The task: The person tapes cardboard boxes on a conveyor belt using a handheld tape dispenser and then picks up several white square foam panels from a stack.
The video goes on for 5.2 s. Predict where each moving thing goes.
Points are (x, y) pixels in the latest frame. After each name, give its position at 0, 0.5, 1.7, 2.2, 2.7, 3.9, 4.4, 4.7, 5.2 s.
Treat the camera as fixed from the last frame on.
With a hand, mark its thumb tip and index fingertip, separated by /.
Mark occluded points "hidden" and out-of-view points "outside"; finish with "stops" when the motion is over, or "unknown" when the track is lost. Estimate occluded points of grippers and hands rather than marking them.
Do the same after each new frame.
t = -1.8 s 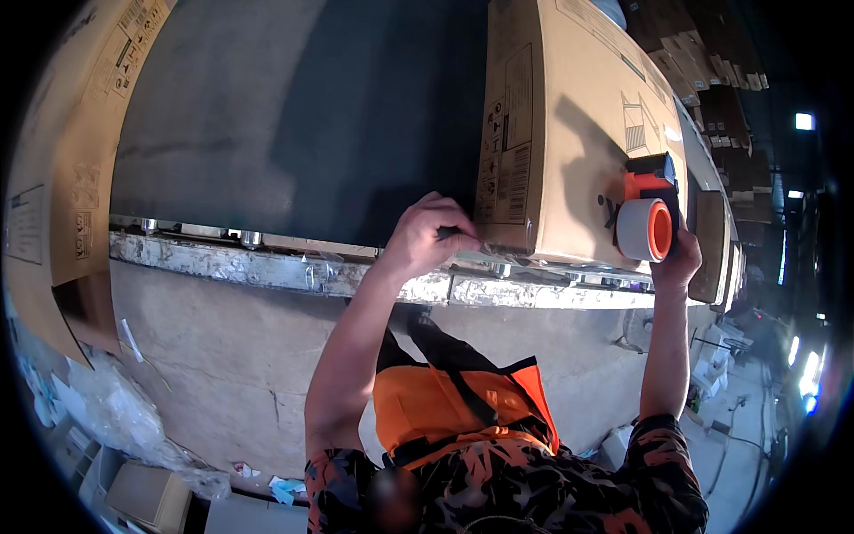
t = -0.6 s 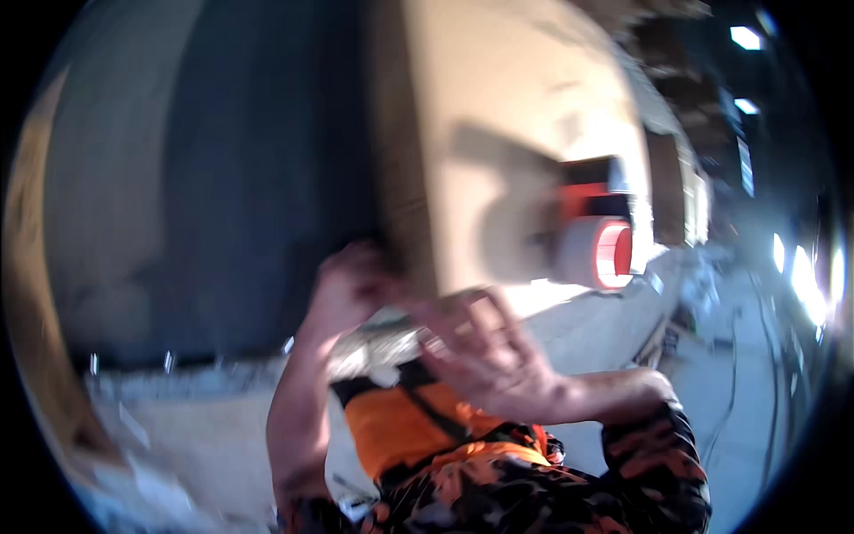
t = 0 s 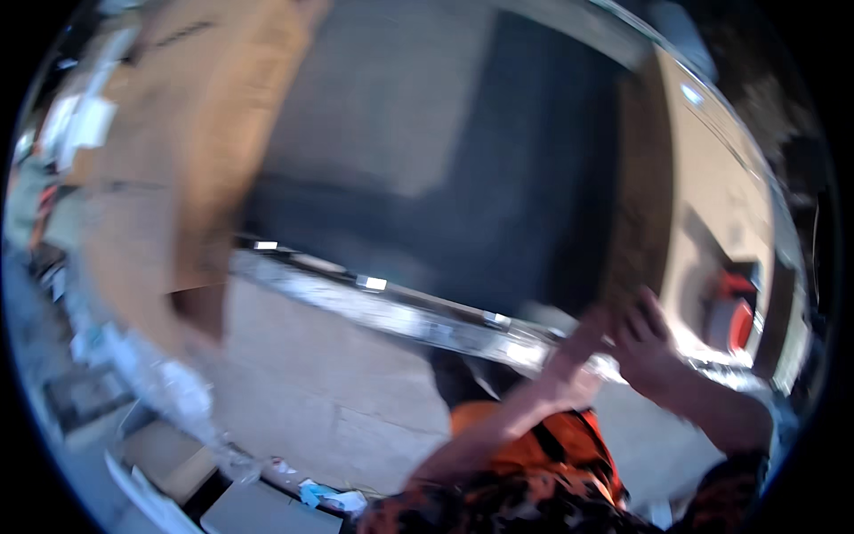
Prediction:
orange and blue tape dispenser: (734, 304) (734, 304) (706, 376) (673, 449) (693, 455) (686, 438) (692, 428) (693, 421) (698, 420)
used-up white tape roll core: (727, 324) (727, 324) (689, 396) (661, 453) (689, 457) hidden hidden hidden hidden
left hand: (602, 348)/(598, 309) (614, 327)/(611, 293) (592, 324)/(595, 313) (658, 462)/(663, 443) (691, 457)/(687, 447) (726, 356)/(731, 343) (742, 298)/(751, 288) (745, 283)/(757, 278) (750, 290)/(755, 289)
right hand: (624, 356)/(619, 330) (624, 344)/(623, 318) (699, 393)/(699, 379) (656, 460)/(663, 454) (692, 469)/(688, 448) (684, 441)/(683, 443) (692, 430)/(690, 431) (694, 425)/(689, 425) (698, 425)/(696, 422)

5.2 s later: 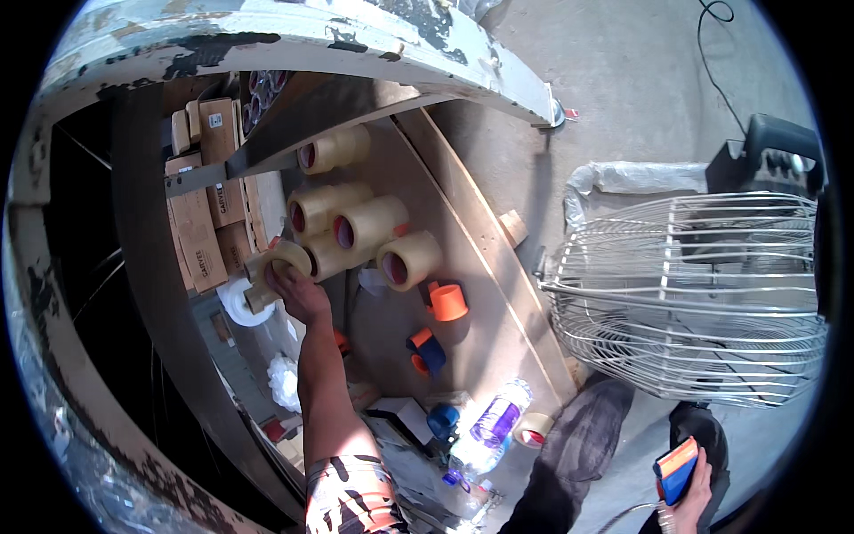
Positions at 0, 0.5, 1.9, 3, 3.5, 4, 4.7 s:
orange and blue tape dispenser: (677, 471) (688, 486) outside outside outside outside outside
full roll of clear tape: (287, 263) (469, 502) hidden outside outside outside outside
left hand: (308, 284)/(291, 277) (480, 441)/(452, 445) unknown
right hand: (669, 497)/(703, 446) (669, 512)/(709, 471) unknown

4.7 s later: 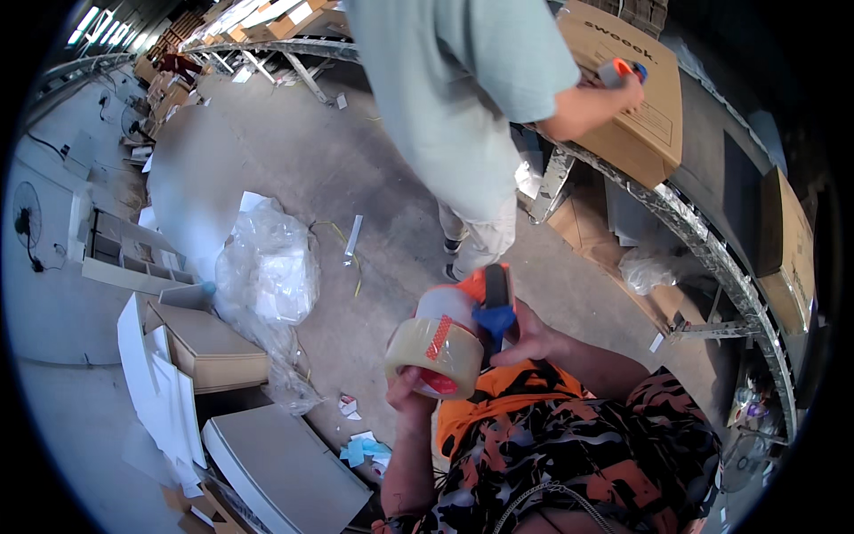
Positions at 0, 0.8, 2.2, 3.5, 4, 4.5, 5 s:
orange and blue tape dispenser: (486, 304) (332, 228) (284, 90) (316, 53) (329, 38) outside outside
used-up white tape roll core: (446, 307) (322, 249) (366, 129) (367, 65) stops
full roll of clear tape: (434, 358) (264, 238) (258, 114) (298, 50) (321, 39) outside outside
left hand: (412, 373)/(412, 332) (263, 270)/(279, 242) (261, 145)/(284, 135) (287, 82)/(315, 84) (323, 70)/(342, 59) (357, 16)/(379, 26) (381, 12)/(384, 13)
right hand: (494, 365)/(475, 292) (347, 288)/(337, 252) (327, 132)/(365, 103) (316, 67)/(336, 50) (336, 63)/(368, 61) (379, 30)/(413, 24) (385, 27)/(389, 27)

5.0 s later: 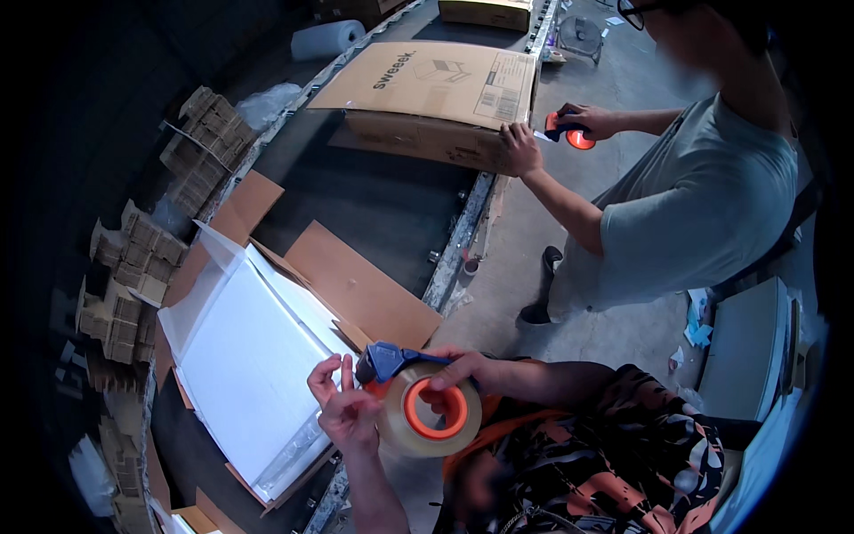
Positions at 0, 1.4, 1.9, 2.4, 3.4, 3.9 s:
orange and blue tape dispenser: (407, 380) (444, 391) (408, 223) (438, 173) stops
full roll of clear tape: (431, 409) (467, 389) (421, 231) (445, 181) stops
cardboard box with white foam panels: (274, 354) (274, 354) (274, 354) (290, 362) (265, 402) (284, 382)
left hand: (381, 401)/(370, 399) (324, 296)/(319, 273) outside (223, 488)/(229, 492) (287, 467)/(240, 445) (321, 444)/(279, 425)
right hand: (431, 384)/(412, 384) (470, 380)/(422, 381) (419, 218)/(409, 214) (376, 304)/(378, 289) (297, 434)/(261, 405) (323, 423)/(294, 401)

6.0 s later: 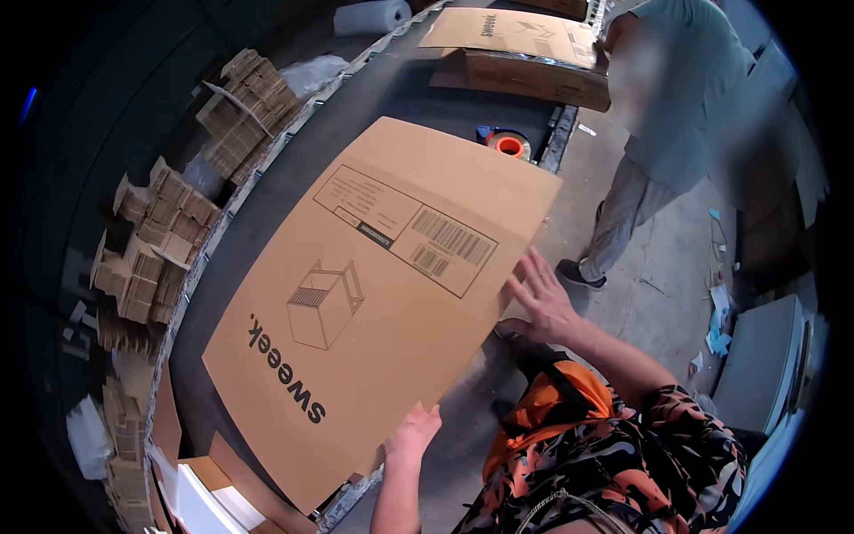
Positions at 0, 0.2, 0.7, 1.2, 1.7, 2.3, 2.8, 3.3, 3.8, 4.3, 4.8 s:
cardboard box with white foam panels: (380, 300) (384, 302) (397, 268) (405, 243) (398, 243) (453, 185) (429, 196) (421, 196) (421, 188) (426, 182) (435, 173)
left hand: (443, 410)/(412, 390) (441, 418)/(404, 394) (420, 412)/(384, 358) (418, 403)/(380, 353) (278, 195)/(266, 207) (401, 306)/(384, 268) (453, 321)/(436, 295) (452, 322)/(433, 294) (457, 312)/(441, 287) (460, 303)/(446, 278) (458, 290)/(451, 267)
right hand: (511, 318)/(505, 278) (498, 325)/(485, 292) (496, 326)/(488, 307) (448, 315)/(445, 283) (466, 312)/(456, 289) (482, 306)/(469, 288) (526, 91)/(533, 90) (492, 79)/(505, 68) (501, 65)/(512, 72) (505, 64)/(506, 68) (505, 58)/(510, 61)

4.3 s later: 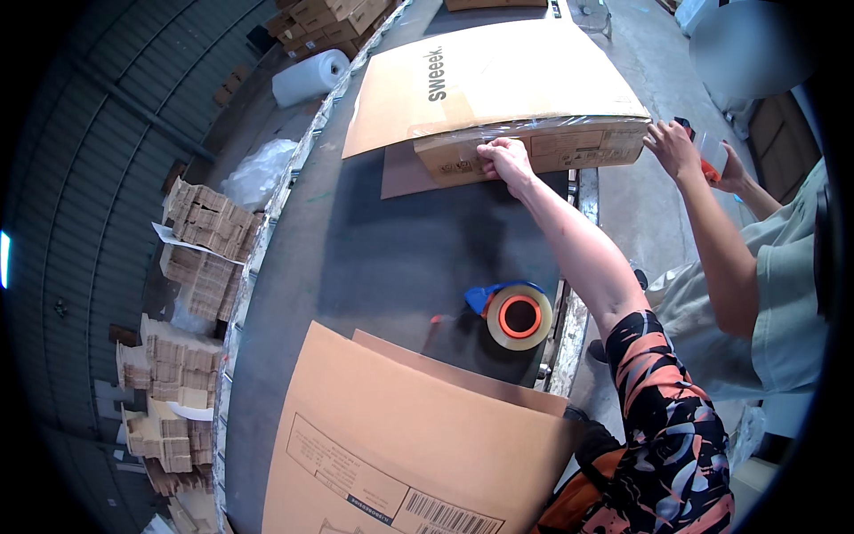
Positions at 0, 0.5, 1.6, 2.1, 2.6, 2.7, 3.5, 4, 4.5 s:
cardboard box with white foam panels: (407, 451) (413, 444) (421, 417) (424, 415) (401, 431) (399, 434) (398, 466) (398, 484) (412, 443)
left hand: outside outside outside/(435, 515) outside/(437, 515) outside/(459, 518) (484, 531)/(461, 513) (484, 500)/(457, 478) (507, 501)/(463, 467) (287, 391)/(268, 384)
right hand: (479, 148)/(481, 153) (475, 140)/(484, 140) (489, 157)/(509, 164) (482, 135)/(474, 96) (628, 463)/(597, 485) outside unknown

